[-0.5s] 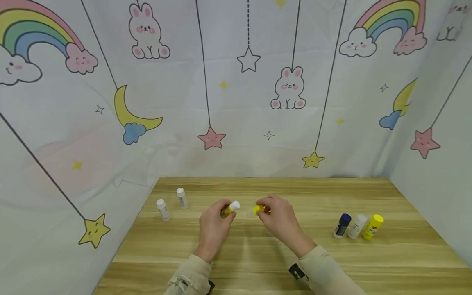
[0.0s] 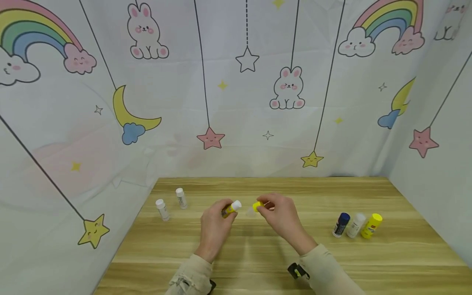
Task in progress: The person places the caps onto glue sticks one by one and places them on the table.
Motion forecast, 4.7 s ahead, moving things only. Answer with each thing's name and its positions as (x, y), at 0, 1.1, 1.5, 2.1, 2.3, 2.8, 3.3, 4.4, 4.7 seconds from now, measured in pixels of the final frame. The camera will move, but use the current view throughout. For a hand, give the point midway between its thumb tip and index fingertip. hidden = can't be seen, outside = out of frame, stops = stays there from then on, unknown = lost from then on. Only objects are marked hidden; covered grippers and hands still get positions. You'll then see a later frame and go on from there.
yellow glue stick: (231, 209) (240, 212) (241, 212) (242, 212) (242, 212) (243, 213) (244, 213) (244, 218) (248, 218)
yellow cap: (257, 206) (255, 204) (252, 206) (252, 206) (252, 207) (252, 208) (252, 208) (251, 214) (253, 215)
left hand: (232, 207) (241, 209) (241, 210) (242, 211) (242, 211) (242, 211) (243, 211) (245, 217) (245, 216)

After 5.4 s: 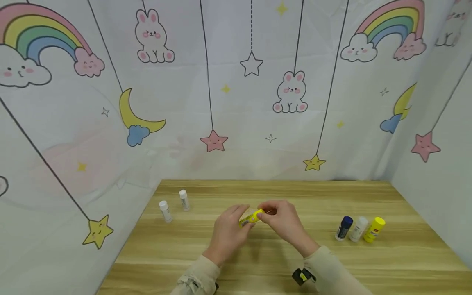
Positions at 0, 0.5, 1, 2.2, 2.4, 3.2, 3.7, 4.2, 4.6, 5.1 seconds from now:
yellow glue stick: (248, 219) (260, 227) (265, 229) (281, 230) (285, 231) (304, 231) (315, 231) (320, 229) (324, 230) (325, 231)
yellow cap: (257, 215) (269, 217) (273, 218) (289, 220) (294, 220) (312, 221) (321, 219) (325, 218) (328, 218) (330, 218)
white glue stick: (184, 200) (184, 200) (184, 200) hidden hidden (184, 198) (183, 198) (184, 197) (187, 195) (192, 192)
left hand: (248, 213) (222, 197) (206, 191) (189, 187) (186, 187) (182, 196) (185, 199) (185, 198) (187, 196) (192, 192)
right hand: (253, 211) (261, 214) (265, 216) (279, 218) (283, 218) (301, 218) (310, 218) (315, 216) (318, 218) (319, 215)

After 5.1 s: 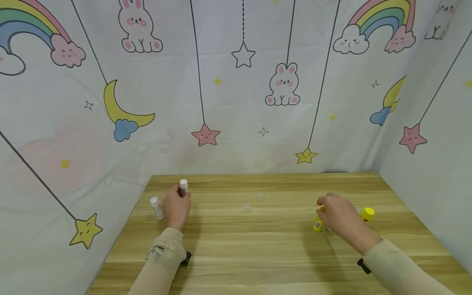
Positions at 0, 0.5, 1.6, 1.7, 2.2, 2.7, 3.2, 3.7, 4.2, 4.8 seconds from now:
white glue stick: (184, 188) (186, 186) (193, 183) (193, 183) (196, 183) (199, 184) (202, 186) (204, 187) stops
left hand: (184, 189) (186, 186) (192, 184) (192, 184) (195, 185) (198, 185) (200, 187) (203, 187) stops
right hand: (312, 208) (307, 203) (276, 196) (274, 196) (266, 195) (261, 194) (259, 193) (256, 196) stops

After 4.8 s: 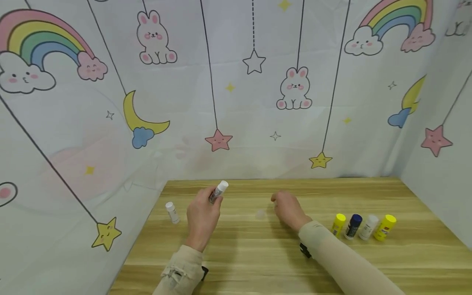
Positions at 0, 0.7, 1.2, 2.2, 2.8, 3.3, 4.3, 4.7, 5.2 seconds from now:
white glue stick: (218, 191) (229, 195) (233, 196) (237, 198) (240, 203) (242, 204) stops
clear cap: (274, 203) (276, 201) (278, 199) (272, 196) (266, 197) (262, 199) (257, 200) stops
left hand: (217, 192) (227, 196) (231, 197) (234, 199) (236, 203) (237, 205) stops
right hand: (270, 201) (270, 199) (270, 198) (265, 195) (259, 196) (253, 197) (250, 198) stops

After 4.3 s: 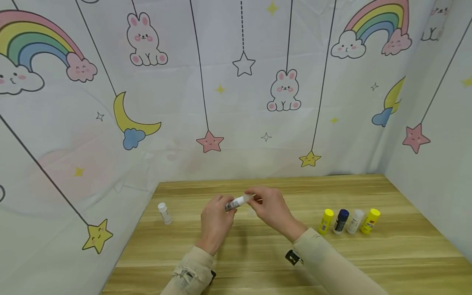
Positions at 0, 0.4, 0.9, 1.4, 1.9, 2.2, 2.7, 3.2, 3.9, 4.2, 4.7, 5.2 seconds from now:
white glue stick: (236, 203) (236, 204) (237, 204) (237, 205) (237, 208) (238, 209) (242, 213) (257, 221) (273, 225) (279, 225) (286, 226) (294, 225)
clear cap: (249, 197) (248, 197) (248, 199) (245, 201) (244, 203) (243, 204) (248, 207) (262, 212) (276, 216) (281, 216) (288, 216) (295, 215)
left hand: (231, 204) (232, 203) (233, 203) (234, 204) (235, 207) (234, 208) (235, 207) (224, 198) (205, 192) (194, 191) (176, 191) (165, 193)
right hand: (241, 197) (241, 197) (241, 198) (239, 199) (238, 201) (238, 202) (242, 204) (255, 211) (269, 215) (273, 216) (280, 215) (288, 213)

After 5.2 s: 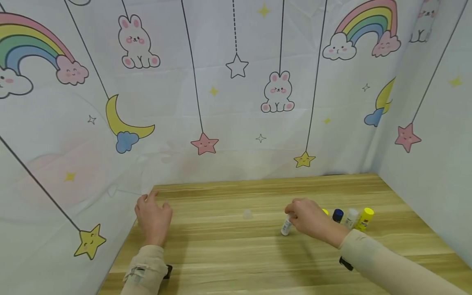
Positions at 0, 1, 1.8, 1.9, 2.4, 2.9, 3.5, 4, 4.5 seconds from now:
white glue stick: (287, 225) (309, 224) (310, 221) stops
clear cap: (291, 216) (309, 215) (310, 214) (309, 214) hidden hidden (311, 212) stops
white glue stick: hidden (158, 212) (158, 213) (158, 213) (160, 208) (162, 205) (166, 204) (172, 202) (178, 203)
left hand: (160, 196) (153, 204) (158, 211) (158, 211) (159, 206) (161, 202) (166, 201) (172, 200) (178, 201)
right hand: (283, 214) (300, 212) (301, 212) (301, 211) (293, 207) (279, 205) (265, 208) (256, 207) (250, 205)

